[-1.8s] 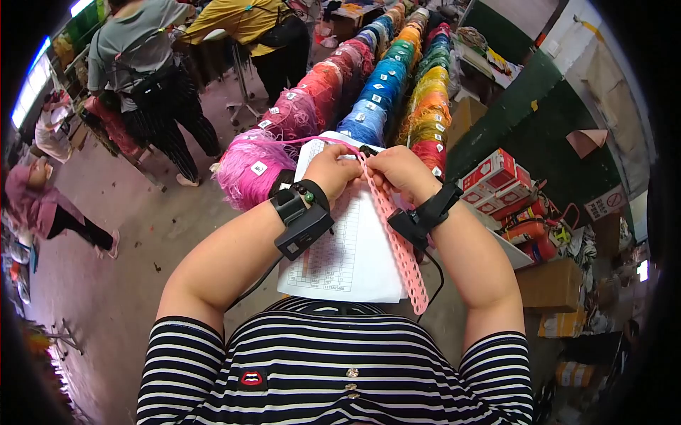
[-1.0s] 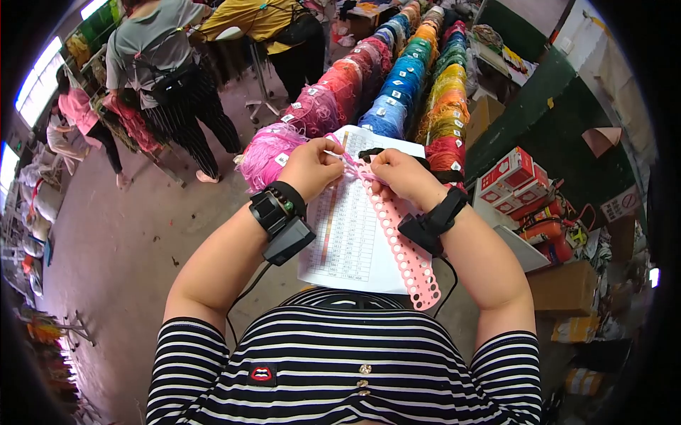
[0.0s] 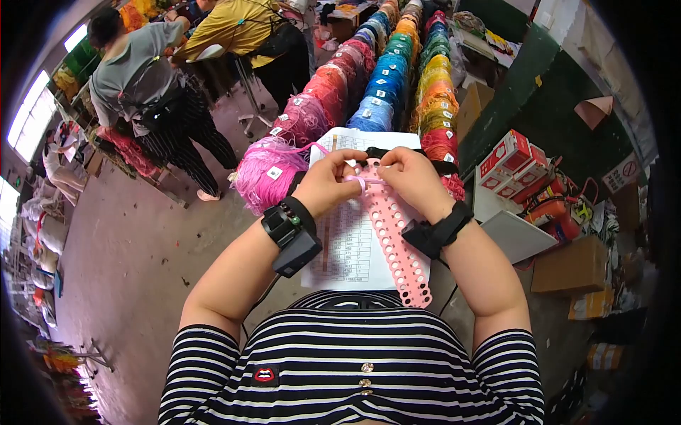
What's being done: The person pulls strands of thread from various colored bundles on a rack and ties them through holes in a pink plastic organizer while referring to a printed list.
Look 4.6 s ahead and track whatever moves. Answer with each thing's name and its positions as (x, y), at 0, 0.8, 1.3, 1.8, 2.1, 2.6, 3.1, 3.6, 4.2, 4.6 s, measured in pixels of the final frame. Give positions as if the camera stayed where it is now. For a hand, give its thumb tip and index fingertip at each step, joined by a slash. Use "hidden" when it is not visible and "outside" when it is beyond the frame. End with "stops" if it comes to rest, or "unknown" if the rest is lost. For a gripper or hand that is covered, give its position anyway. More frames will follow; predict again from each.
pink plastic thread organizer: (395, 236) (440, 233) (427, 228) (410, 224) (410, 216) (404, 225) (401, 216) (397, 213) (407, 217) (412, 216)
printed paper list: (354, 225) (354, 225) (354, 225) (340, 213) (346, 211) (345, 214) (332, 203) (339, 205) (364, 211) (370, 213)
light pink thread strand: (351, 177) (293, 147) (315, 165) (324, 166) (332, 161) (329, 162) (317, 162) (320, 158) (308, 163) (310, 166)
left hand: (361, 190)/(365, 158) (192, 135)/(199, 126) (246, 201)/(251, 197) (304, 211)/(313, 216) (305, 211)/(312, 216) (306, 212)/(314, 216) (305, 211)/(309, 221) (232, 120)/(239, 123) (291, 84)/(293, 86) (312, 73)/(317, 68)
right hand: (381, 168)/(382, 171) (443, 162)/(443, 167) (425, 150)/(427, 157) (412, 154)/(413, 158) (421, 150)/(420, 152) (410, 209)/(422, 170) (400, 216)/(416, 181) (397, 215)/(405, 180) (396, 213)/(407, 184) (394, 211)/(408, 187)

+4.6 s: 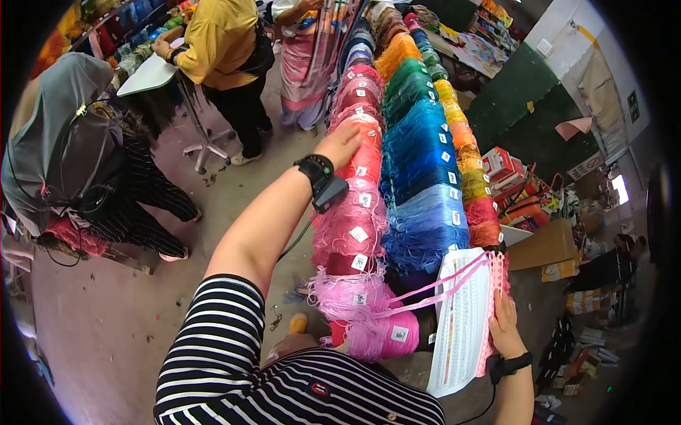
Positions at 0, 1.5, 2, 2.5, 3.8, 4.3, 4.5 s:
pink plastic thread organizer: (494, 310) (494, 310) (488, 314) (483, 326) (483, 326) (483, 326) (483, 318)
printed paper list: (464, 319) (463, 318) (456, 327) (490, 347) stops
light pink thread strand: (420, 304) (427, 298) (429, 298) (455, 288) stops
coral thread strand: hidden (281, 189) (356, 284) outside (590, 362) (536, 309) (499, 278)
left hand: (357, 139)/(356, 125) (244, 192)/(243, 193) (184, 345)/(189, 350) outside/(493, 424) (519, 366)/(515, 363) (511, 308)/(504, 301) (497, 274)/(493, 274)
right hand: (492, 320)/(497, 294) (492, 319)/(499, 294) (495, 323)/(504, 295) (516, 409)/(519, 389) unknown

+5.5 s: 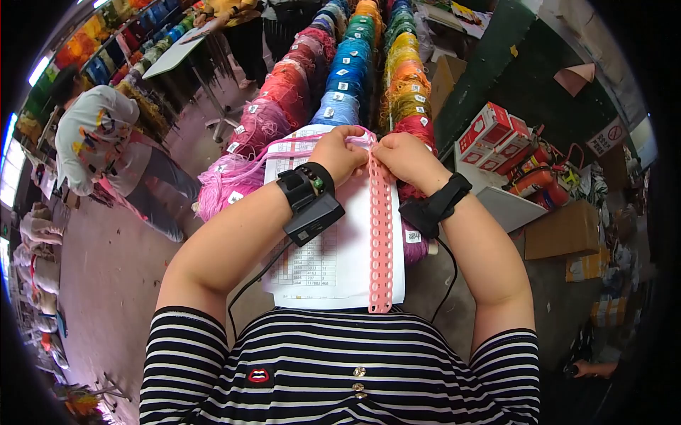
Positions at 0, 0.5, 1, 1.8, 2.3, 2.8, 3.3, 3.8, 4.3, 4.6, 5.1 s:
pink plastic thread organizer: (381, 229) (373, 234) (392, 241) (409, 217) (406, 223) (418, 241) (359, 326) (546, 259) (580, 258) (553, 230) (532, 94)
printed paper list: (336, 238) (336, 238) (336, 238) (336, 238) (303, 219) (310, 212) (308, 235) (333, 241) (504, 215) (519, 151) (468, 32)
light pink thread strand: (282, 155) (273, 156) (285, 171) (293, 157) (297, 154) (299, 155) (258, 186) (402, 155) (555, 248) (542, 178) (496, 77)
coral thread strand: (369, 151) (370, 157) (371, 172) (305, 141) (309, 140) (289, 147) (256, 163) (400, 140) (538, 252) (533, 182) (504, 80)
left hand: (366, 155)/(361, 136) (364, 141)/(363, 124) (379, 201)/(385, 156) (179, 183)/(185, 182) (246, 234)/(263, 235) (266, 241)/(283, 237) (284, 259)/(298, 240) (290, 246)/(304, 218) (371, 211)/(352, 174) (400, 151)/(378, 133) (397, 41)/(382, 36)
right hand: (374, 148)/(377, 164) (379, 159)/(374, 156) (388, 170)/(385, 172) (416, 152)/(418, 163) (407, 150)/(408, 161) (430, 164)/(415, 164) (342, 293)/(332, 255) (574, 228)/(564, 215) (600, 250)/(596, 243) (574, 215)/(568, 208) (538, 72)/(530, 67)

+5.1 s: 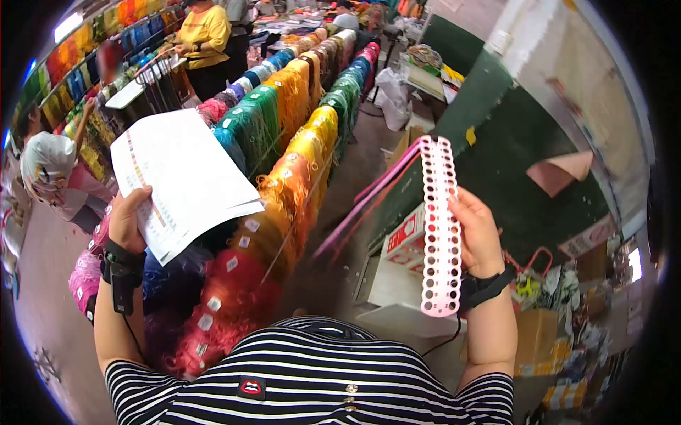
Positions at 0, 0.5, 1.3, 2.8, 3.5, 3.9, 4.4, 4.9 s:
pink plastic thread organizer: (442, 225) (362, 32) (306, 87) (301, 84) stops
printed paper list: (183, 181) (255, 78) (267, 97) (259, 98) stops
light pink thread strand: (362, 204) (343, 65) (277, 77) (276, 70) stops
coral thread strand: (365, 215) (346, 81) hidden hidden hidden hidden hidden hidden
left hand: (147, 188)/(154, 171) (229, 84)/(226, 79) (265, 114)/(260, 119) (236, 115)/(226, 121) (250, 116)/(251, 126) (254, 119)/(251, 125) stops
right hand: (450, 197)/(439, 185) (365, 14)/(355, 13) (304, 79)/(304, 82) (248, 74)/(251, 74) (247, 75)/(251, 75) (247, 74)/(248, 75) (251, 69)/(252, 72) (251, 70)/(251, 72)

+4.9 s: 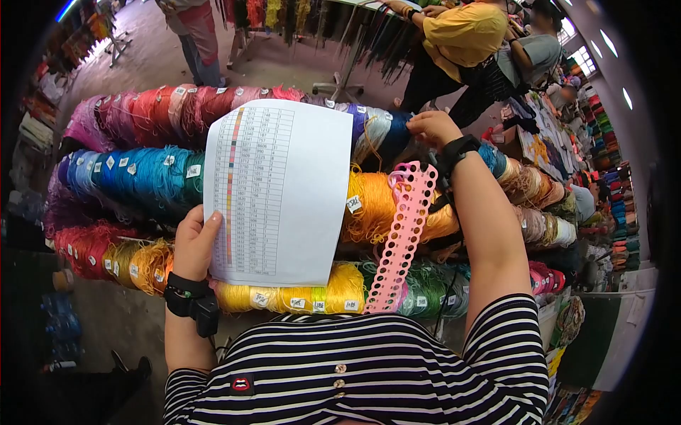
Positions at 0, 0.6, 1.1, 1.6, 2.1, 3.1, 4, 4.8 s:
pink plastic thread organizer: (402, 239) (402, 239) (402, 239) (402, 239) (402, 239) (397, 250) (395, 250) (393, 256)
dark blue thread strand: (406, 124) (409, 128) (478, 111) (448, 185) (398, 276) (407, 206) (402, 196) (410, 214)
left hand: (218, 214)/(225, 208) (220, 215)/(227, 208) (203, 199)/(213, 193) (180, 196)/(189, 194) (399, 291)/(405, 271) (405, 203)/(403, 204) (395, 205)/(393, 182) (407, 222)/(418, 185)
right hand: (411, 123)/(409, 123) (414, 123)/(410, 127) (539, 66)/(532, 62) unknown

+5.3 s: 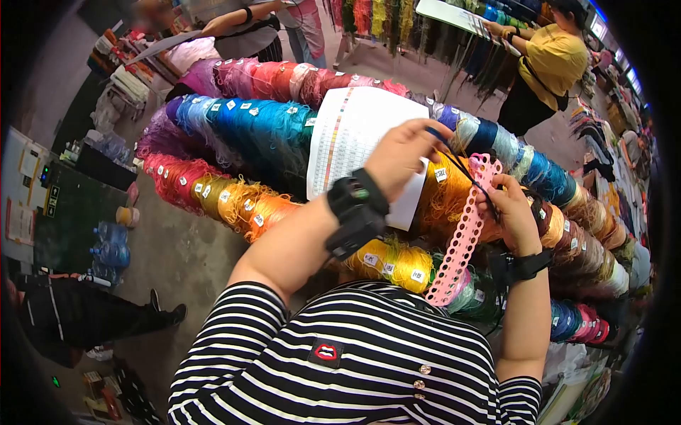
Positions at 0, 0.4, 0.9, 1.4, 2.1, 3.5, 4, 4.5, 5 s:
pink plastic thread organizer: (467, 232) (468, 231) (466, 231) (469, 231) (523, 255) (596, 278) (599, 295) stops
printed paper list: (360, 143) (360, 143) (360, 143) (372, 151) (495, 203) (597, 238) (589, 275) (611, 285) (557, 266)
light pink thread strand: hidden hidden hidden hidden (508, 206) (574, 278) (602, 259) (608, 255) (600, 259)
dark blue thread strand: (463, 168) (365, 189) (416, 199) (421, 199) (508, 215) (591, 275) (596, 264) hidden hidden
left hand: (435, 132)/(447, 135) (246, 178)/(256, 175) (311, 168)/(304, 156) (319, 155)/(316, 158) (436, 167)/(440, 131) (591, 239)/(589, 207) (575, 275)/(576, 259) (593, 302)/(595, 282) (535, 284)/(526, 271)
right hand: (492, 186)/(490, 181) (489, 189)/(490, 183) (486, 199)/(487, 191) (476, 236)/(469, 234) (524, 259)/(521, 260) (594, 281)/(590, 277) (601, 294)/(597, 294) (600, 290)/(601, 280) (616, 281)/(615, 283)

